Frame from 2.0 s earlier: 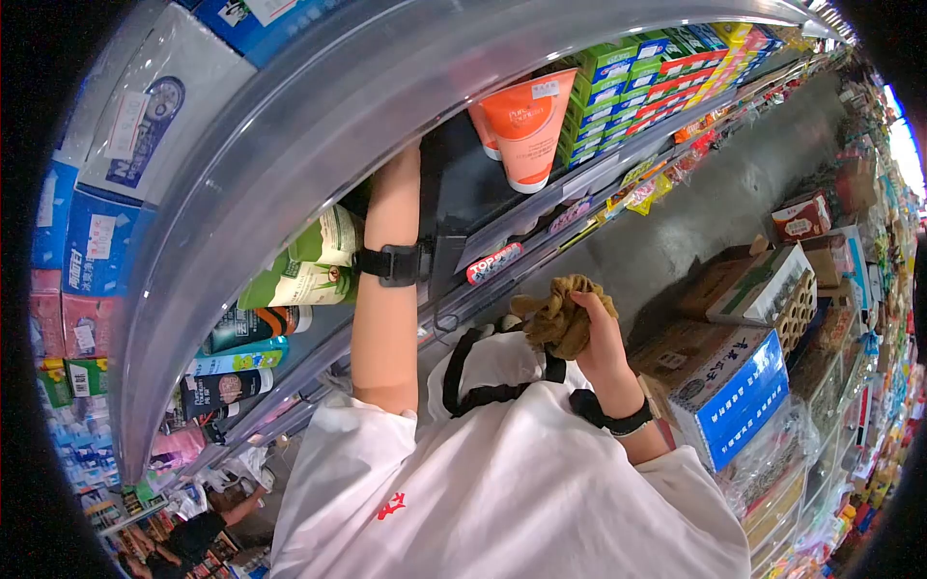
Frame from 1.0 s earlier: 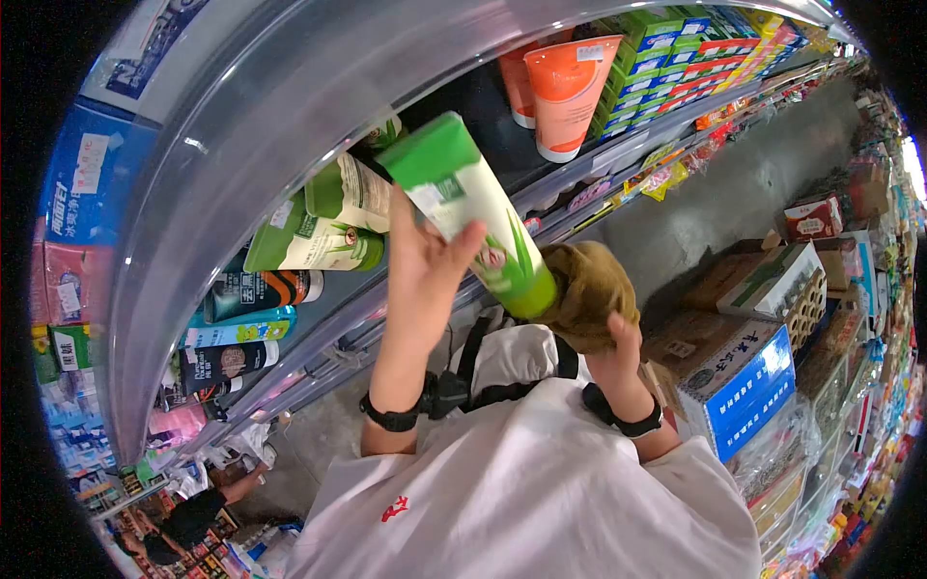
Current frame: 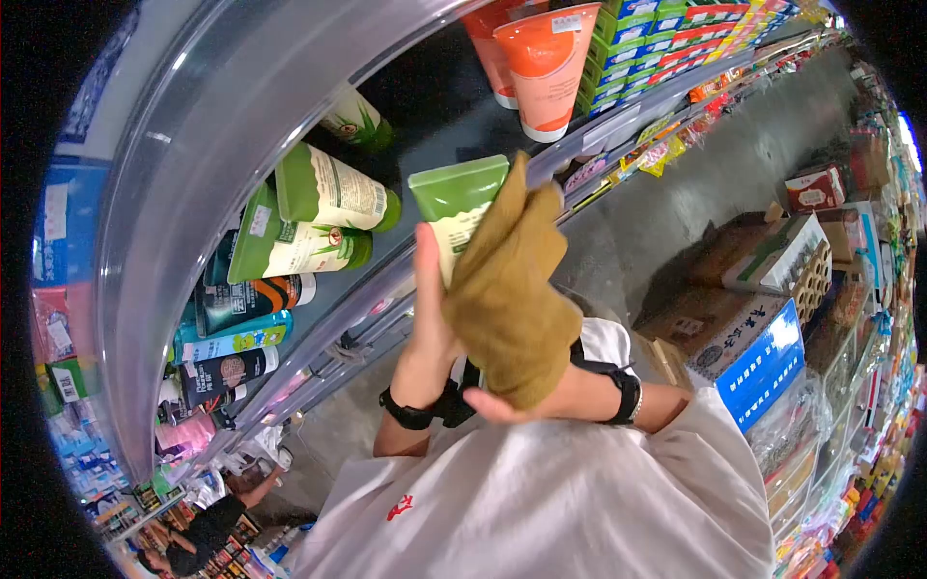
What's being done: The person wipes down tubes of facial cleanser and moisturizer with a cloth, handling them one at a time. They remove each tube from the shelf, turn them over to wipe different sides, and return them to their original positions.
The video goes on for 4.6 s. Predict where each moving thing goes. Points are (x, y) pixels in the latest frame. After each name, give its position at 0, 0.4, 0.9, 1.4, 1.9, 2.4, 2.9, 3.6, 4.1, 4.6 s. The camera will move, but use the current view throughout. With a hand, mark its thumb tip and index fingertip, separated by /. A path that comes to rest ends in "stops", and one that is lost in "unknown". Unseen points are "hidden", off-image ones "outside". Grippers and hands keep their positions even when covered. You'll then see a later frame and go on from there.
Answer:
olive-brown cloth: (513, 289) (567, 252) (608, 260) (615, 252) (570, 254) (614, 243) (620, 250) (612, 247) (552, 265) (517, 311)
green and cream aloe vera tube: (458, 220) (499, 355) (508, 359) (518, 339) (535, 330) (518, 350) (518, 341) (518, 325) (497, 306) (471, 240)
left hand: (408, 254)/(502, 212) (502, 266)/(536, 248) (540, 316)/(549, 309) (489, 309)/(540, 316) (550, 334)/(543, 297) (535, 315)/(546, 298) (547, 315)/(546, 287) (504, 288)/(533, 289) (487, 262)/(507, 258) (432, 249)/(495, 229)
right hand: (471, 396)/(466, 316) (500, 310)/(516, 238) (541, 251)/(531, 217) (674, 187)/(643, 170) (594, 184)/(575, 198) (552, 236)/(559, 227) (574, 239)/(565, 233) (646, 221)/(625, 210) (514, 318)/(513, 261) (474, 387)/(474, 316)

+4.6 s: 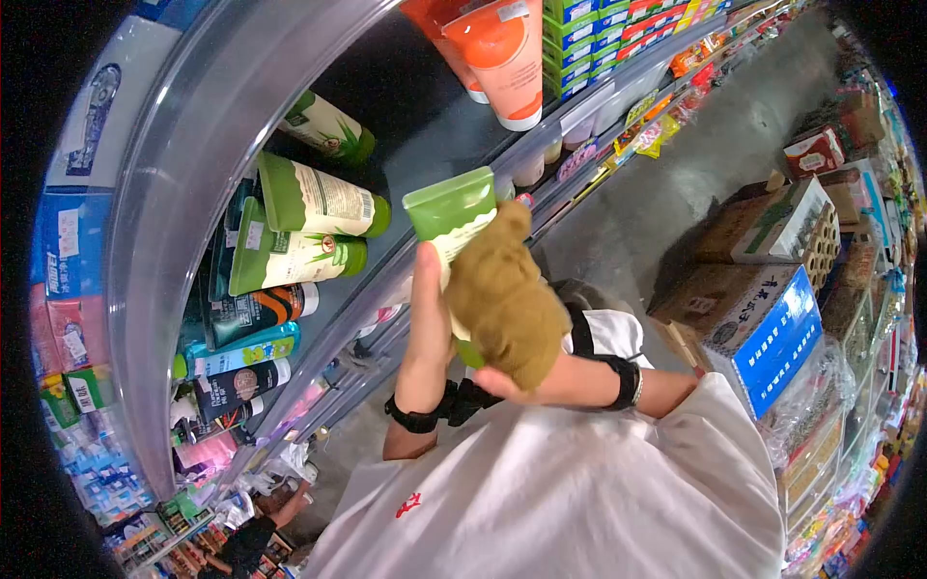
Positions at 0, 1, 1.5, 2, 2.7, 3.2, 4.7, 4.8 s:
olive-brown cloth: (505, 297) (527, 247) (543, 239) (485, 251) (584, 300) (528, 336) (516, 275) (514, 297)
green and cream aloe vera tube: (452, 232) (491, 332) (509, 309) (524, 329) (473, 240) (433, 263) (439, 229) (433, 221)
left hand: (413, 244)/(477, 219) (542, 360)/(497, 255) (555, 314)/(506, 262) (519, 313)/(498, 291) (397, 250)/(460, 193) (363, 250)/(454, 192) (391, 233)/(456, 191) (380, 225)/(453, 177)
right hand: (471, 377)/(463, 306) (494, 257)/(473, 266) (501, 255)/(491, 257) (513, 243)/(487, 246) (540, 345)/(539, 261) (481, 407)/(473, 319) (480, 345)/(475, 288) (488, 360)/(473, 311)

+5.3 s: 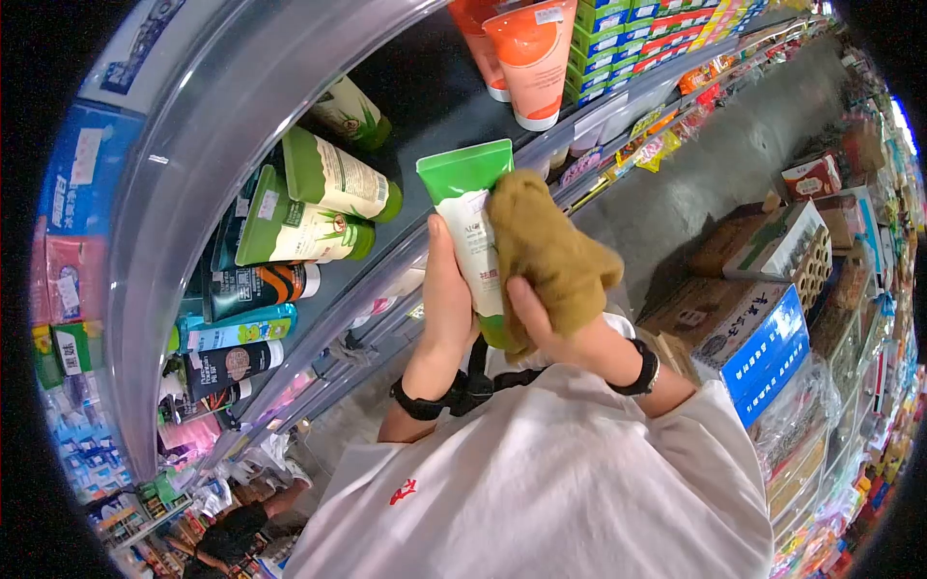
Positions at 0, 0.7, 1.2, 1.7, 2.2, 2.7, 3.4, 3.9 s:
olive-brown cloth: (550, 258) (513, 363) (554, 251) (576, 239) (604, 247) (595, 250) (598, 258) (609, 258)
green and cream aloe vera tube: (472, 236) (544, 266) (477, 208) (394, 111) (377, 109) (370, 115) (380, 122) (380, 122)
left hand: (427, 217)/(486, 194) (556, 328)/(514, 217) (546, 257)/(400, 167) (439, 95)/(330, 74) (422, 85)/(323, 91) (411, 96)/(321, 97) (555, 96)/(485, 52) (539, 97)/(498, 62)
right hand: (509, 289)/(513, 225) (540, 246)/(506, 244) (551, 225)/(532, 199) (602, 219)/(573, 193) (630, 235)/(605, 209) (623, 237)/(599, 213) (631, 240)/(603, 222) (637, 246)/(614, 224)

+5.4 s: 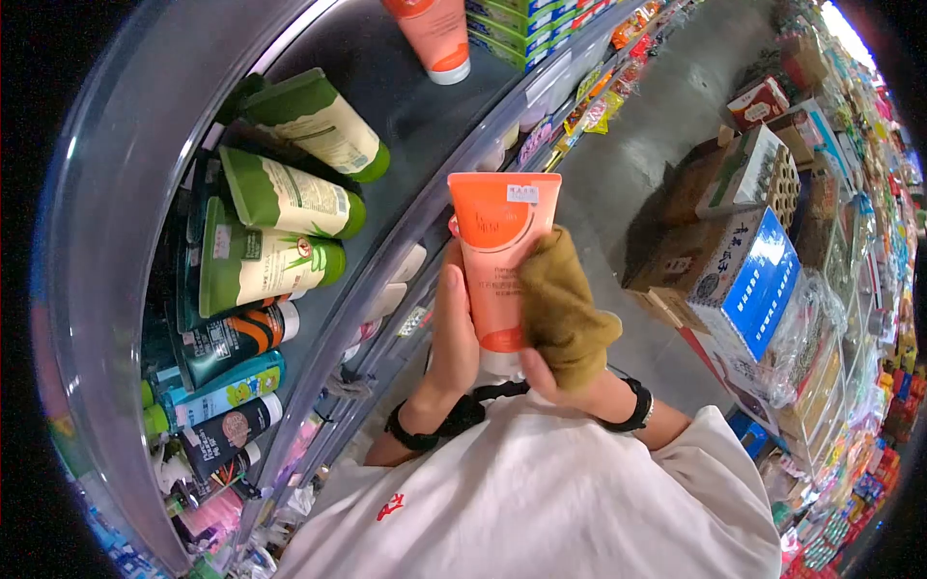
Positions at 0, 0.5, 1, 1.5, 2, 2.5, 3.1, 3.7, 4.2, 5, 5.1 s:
olive-brown cloth: (566, 307) (602, 261) (574, 241) (573, 241) (561, 283) (554, 293) (544, 294) (596, 282) (594, 292) (563, 273) (559, 270)
orange tube with white cap: (500, 258) (528, 252) (498, 243) (490, 264) (485, 255) (501, 253) (462, 236) (458, 317) (493, 349) (511, 374) (509, 385)
left hand: (444, 260)/(485, 220) (486, 240)/(504, 217) (470, 229)/(490, 220) (466, 255)/(478, 233) (458, 255)/(463, 227) (466, 293)/(484, 228) (415, 263)/(453, 208) (526, 357)/(448, 261) (536, 364)/(479, 327) (530, 415)/(518, 331) (520, 421)/(531, 350)
right hand: (516, 357)/(520, 283) (568, 276)/(566, 204) (625, 225)/(558, 203) (536, 268)/(538, 216) (527, 299)/(520, 249) (506, 352)/(509, 279) (490, 346)/(482, 282) (575, 313)/(571, 258) (558, 300)/(548, 276) (529, 302)/(496, 323) (523, 317)/(490, 332)

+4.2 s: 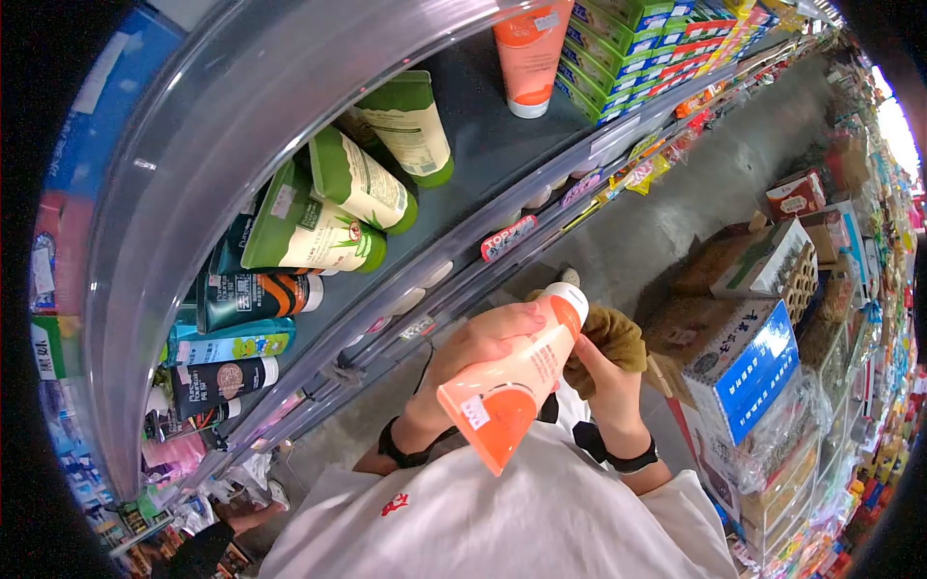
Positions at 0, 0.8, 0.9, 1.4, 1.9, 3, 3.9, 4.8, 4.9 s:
olive-brown cloth: (608, 345) (585, 320) (582, 317) (568, 303) (569, 351) (599, 373) (610, 361) (573, 378) (558, 370)
orange tube with white cap: (514, 373) (523, 399) (518, 409) (522, 374) (470, 301) (497, 308) (565, 325) (529, 303) (523, 293)
left hand: (545, 396)/(509, 351) (527, 441)/(539, 363) (517, 444)/(544, 382) (542, 414)/(537, 341) (500, 326)/(474, 274) (530, 330)/(477, 253) (570, 319)/(551, 262) (476, 249)/(574, 241) (462, 250)/(560, 238)
right hand: (575, 344)/(571, 320) (548, 339)/(512, 351) (540, 351)/(505, 358) (590, 316)/(566, 294) (531, 365)/(529, 332) (592, 391)/(596, 353) (562, 390)/(567, 317) (521, 416)/(535, 360) (503, 422)/(516, 361)

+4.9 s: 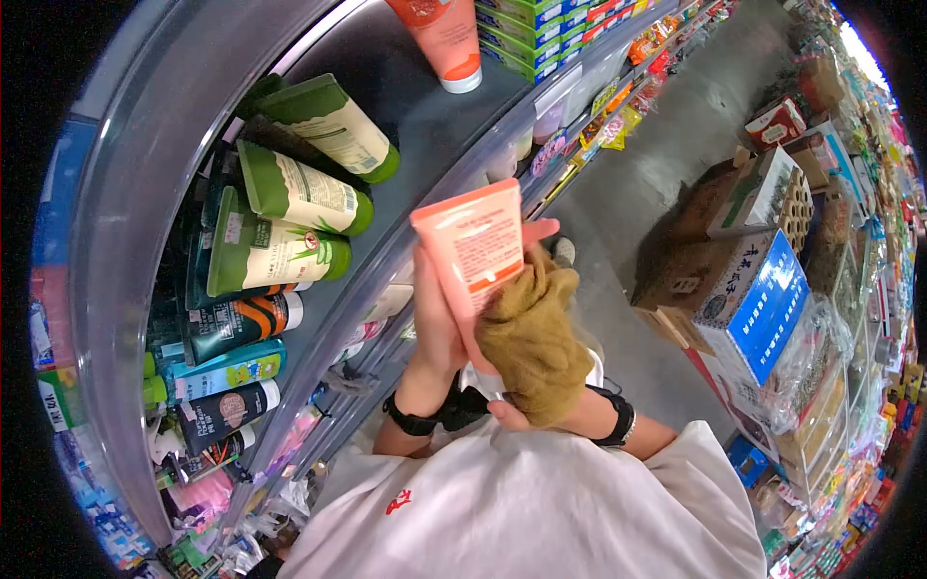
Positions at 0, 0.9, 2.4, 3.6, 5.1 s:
olive-brown cloth: (535, 337) (519, 315) (608, 210) (580, 236) (610, 210)
orange tube with white cap: (475, 263) (392, 219) (399, 94) (361, 135) (374, 134)
left hand: (399, 234)/(506, 200) (350, 319)/(384, 134) (449, 64)/(326, 93) (403, 110)/(278, 139) (475, 47)/(393, 34)
right hand: (489, 402)/(486, 336) (507, 327)/(508, 282) (593, 207)/(583, 206) (560, 235)/(553, 233) (600, 202)/(593, 201)

